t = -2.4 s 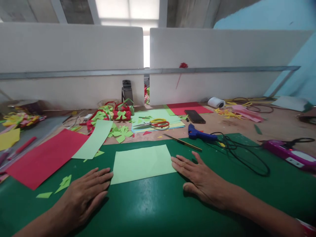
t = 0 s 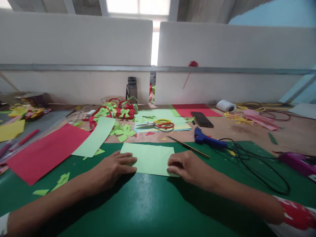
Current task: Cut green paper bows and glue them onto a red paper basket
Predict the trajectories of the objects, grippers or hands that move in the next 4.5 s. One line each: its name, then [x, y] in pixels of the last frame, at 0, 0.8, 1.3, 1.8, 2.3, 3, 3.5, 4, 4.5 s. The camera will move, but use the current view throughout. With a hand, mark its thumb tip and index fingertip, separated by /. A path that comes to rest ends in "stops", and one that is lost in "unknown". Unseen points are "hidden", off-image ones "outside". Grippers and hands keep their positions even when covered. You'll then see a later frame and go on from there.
left hand: [127, 169]/[137, 172] [147, 174]/[138, 174] [131, 172]/[121, 173] [118, 170]/[107, 171] [114, 149]/[115, 151] [146, 171]/[149, 159] [145, 173]/[150, 163] [147, 176]/[145, 162] [151, 171]/[152, 173]
right hand: [169, 168]/[172, 173] [162, 171]/[165, 173] [163, 170]/[166, 173] [164, 171]/[166, 173] [168, 156]/[168, 163] [174, 148]/[171, 148] [171, 151]/[169, 149] [183, 185]/[173, 179] [178, 177]/[170, 173]

